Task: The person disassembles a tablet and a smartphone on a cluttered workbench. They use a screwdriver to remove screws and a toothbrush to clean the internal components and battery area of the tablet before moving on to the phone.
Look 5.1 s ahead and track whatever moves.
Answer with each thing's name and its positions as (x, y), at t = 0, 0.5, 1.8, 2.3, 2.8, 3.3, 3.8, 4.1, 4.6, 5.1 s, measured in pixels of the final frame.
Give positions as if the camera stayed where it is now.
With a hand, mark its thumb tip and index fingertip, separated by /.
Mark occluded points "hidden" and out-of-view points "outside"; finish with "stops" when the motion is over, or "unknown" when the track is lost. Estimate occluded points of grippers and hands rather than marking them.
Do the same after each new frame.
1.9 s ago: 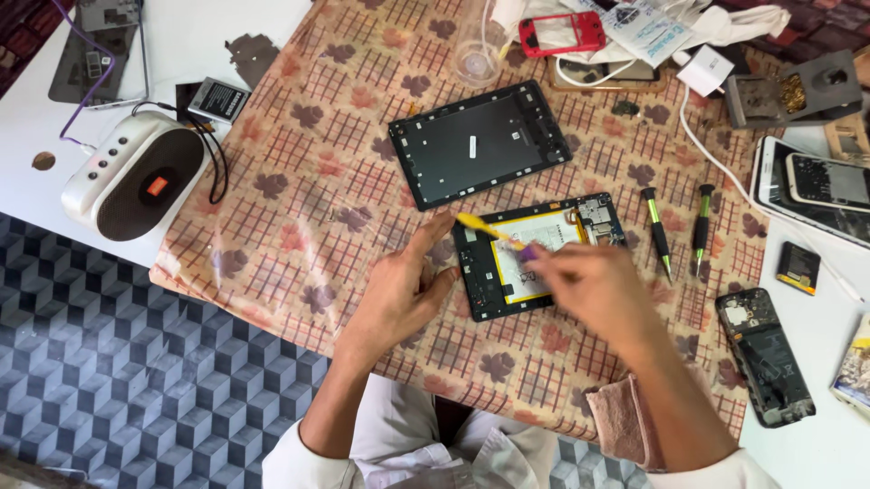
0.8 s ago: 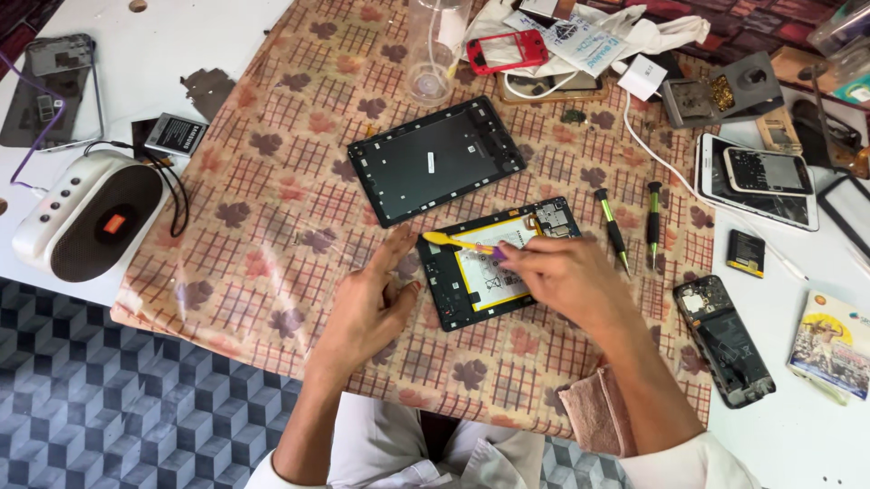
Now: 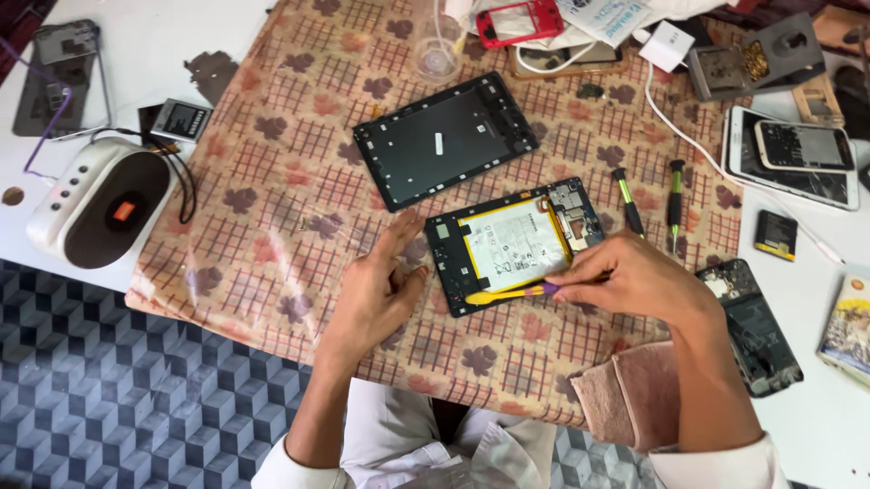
yellow and purple toothbrush: (533, 291) (490, 239) (530, 300) (568, 283) (572, 284) (572, 286) (533, 243) (509, 317) (466, 268) (529, 250)
left hand: (417, 276)/(408, 211) (404, 282)/(403, 208) (436, 285)/(404, 206) (434, 286)/(402, 210) (431, 286)/(401, 210) (432, 286)/(402, 209) (440, 289)/(408, 206) (453, 305)/(417, 209) (443, 292)/(408, 209) (441, 293)/(409, 209)
right hand: (549, 298)/(539, 280) (517, 258)/(510, 240) (568, 310)/(554, 287) (589, 297)/(575, 279) (593, 292)/(589, 277) (603, 296)/(600, 285) (564, 265)/(563, 252) (538, 355)/(526, 321) (488, 303)/(483, 290) (529, 294)/(526, 283)

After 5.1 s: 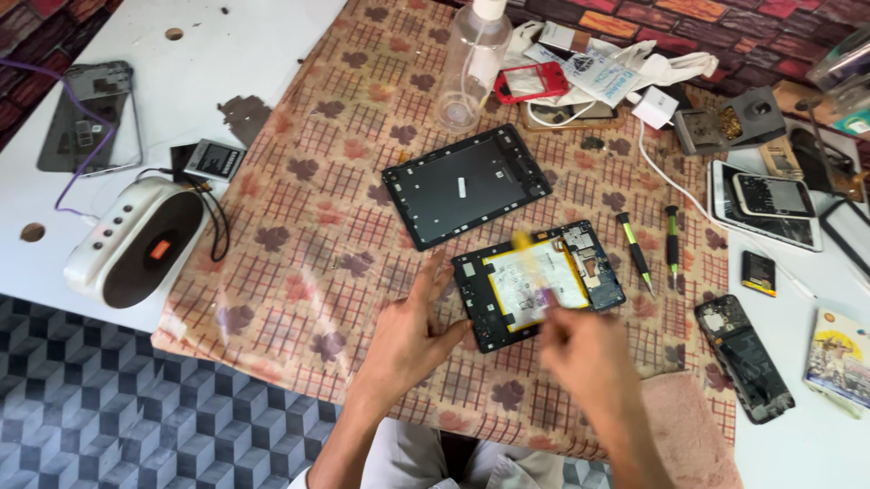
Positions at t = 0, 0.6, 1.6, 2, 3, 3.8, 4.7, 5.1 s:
yellow and purple toothbrush: (541, 288) (569, 272) (487, 304) (498, 304) (513, 354) (492, 364) (517, 400) (522, 405)
left hand: (464, 330)/(432, 249) (458, 329)/(432, 255) (457, 327)/(431, 258) (456, 327)/(433, 257) (455, 326)/(432, 254) (444, 324)/(435, 255) (450, 321)/(434, 255) (452, 321)/(435, 254)
right hand: (543, 330)/(538, 319) (553, 320)/(552, 317) (481, 363)/(500, 336) (502, 353)/(507, 334) (532, 406)/(527, 367) (507, 406)/(504, 375) (523, 448)/(519, 417) (546, 447)/(544, 411)

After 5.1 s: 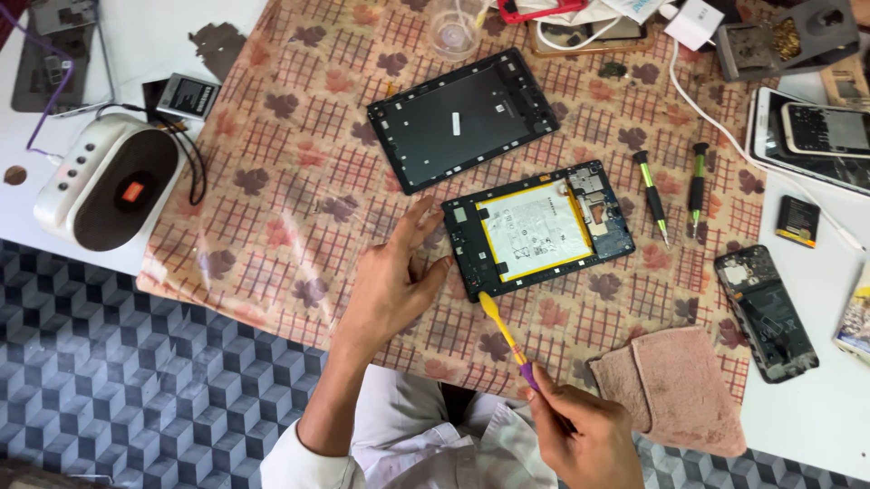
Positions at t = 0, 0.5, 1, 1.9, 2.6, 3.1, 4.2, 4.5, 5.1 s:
yellow and purple toothbrush: (518, 355) (562, 333) (534, 329) (576, 277) (628, 260) (610, 270) (637, 270) (599, 248) (619, 295)
right hand: (540, 396)/(540, 361) (556, 386)/(559, 352) (558, 382)/(550, 344) (598, 283)/(588, 270) (640, 274)/(643, 266) (641, 277)/(641, 260) (665, 295)/(657, 288) (619, 305)/(616, 291) (626, 341)/(627, 330)

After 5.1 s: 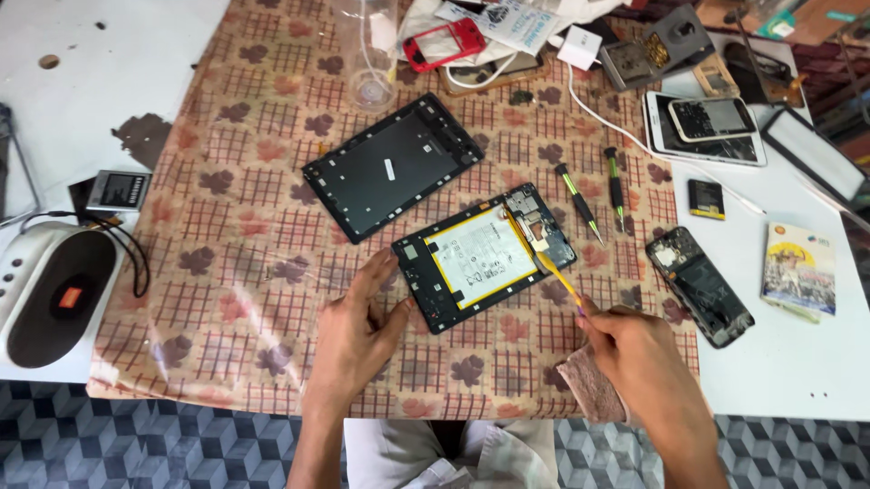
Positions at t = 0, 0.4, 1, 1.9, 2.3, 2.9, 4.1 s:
yellow and purple toothbrush: (574, 296) (566, 317) (480, 366) (447, 290) (446, 273) (522, 233) (534, 223)
left hand: (400, 311)/(380, 253) (400, 312)/(382, 254) (403, 307)/(386, 250) (407, 301)/(396, 254) (405, 299)/(396, 254) (399, 303)/(394, 265) (400, 301)/(387, 249)
right hand: (589, 338)/(589, 327) (552, 359)/(546, 348) (500, 397)/(492, 372) (456, 316)/(456, 299) (454, 297)/(453, 292) (524, 266)/(517, 264) (554, 249)/(543, 239)

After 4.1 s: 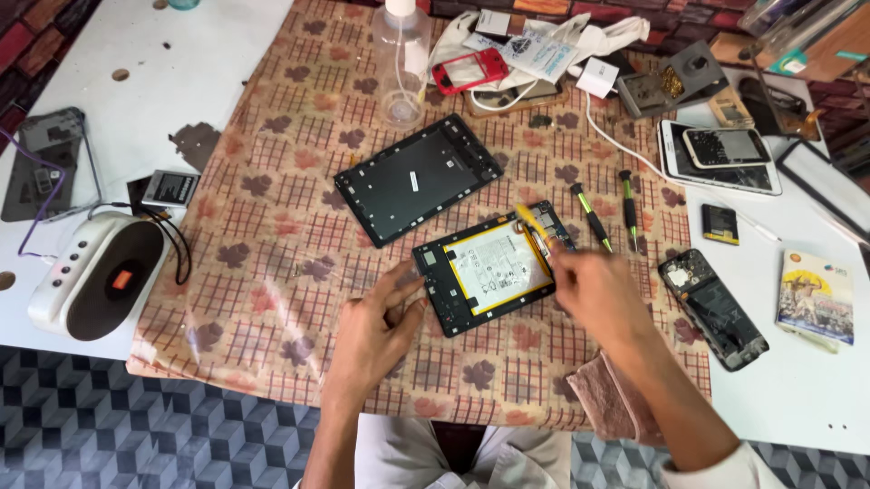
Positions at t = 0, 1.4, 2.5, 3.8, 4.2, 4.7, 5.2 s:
yellow and purple toothbrush: (549, 242) (552, 249) (579, 247) (553, 256) (571, 296) (565, 291) (554, 253)
right hand: (569, 268)/(558, 257) (568, 271)/(560, 265) (586, 273)/(584, 257) (570, 282)/(565, 275) (588, 334)/(585, 330) (582, 327)/(577, 315) (563, 277)/(564, 276)

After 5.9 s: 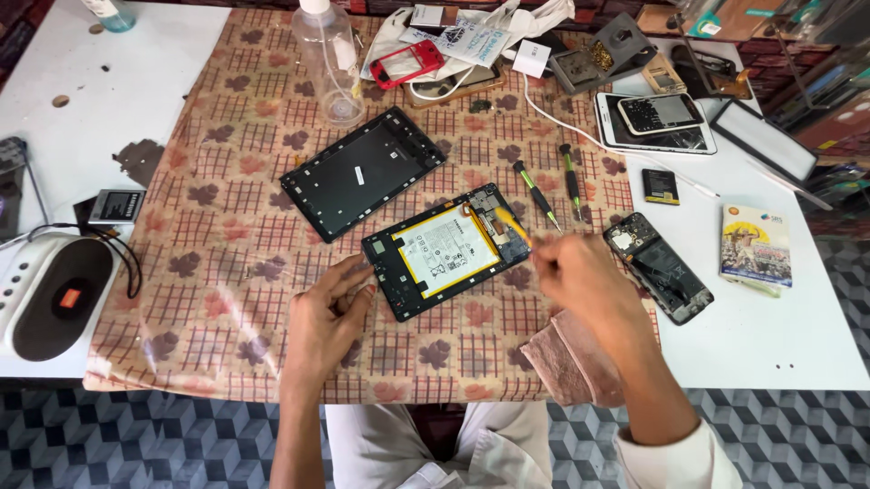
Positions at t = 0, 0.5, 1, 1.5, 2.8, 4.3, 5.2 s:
yellow and purple toothbrush: (529, 240) (535, 239) (530, 243) (497, 224) (512, 244) (527, 320) (578, 327)
opened tablet with exposed battery: (446, 251) (447, 249) (445, 250) (441, 250) (445, 259) (453, 268) (454, 268)
left hand: (368, 292)/(358, 257) (367, 286)/(356, 253) (374, 296)/(357, 253) (373, 294)/(359, 253) (371, 301)/(362, 270) (393, 326)/(370, 267) (406, 329)/(384, 286)
right hand: (538, 264)/(534, 254) (542, 263)/(540, 260) (536, 253)/(534, 249) (514, 240)/(514, 246) (524, 275)/(528, 276) (533, 356)/(525, 341) (579, 356)/(586, 334)

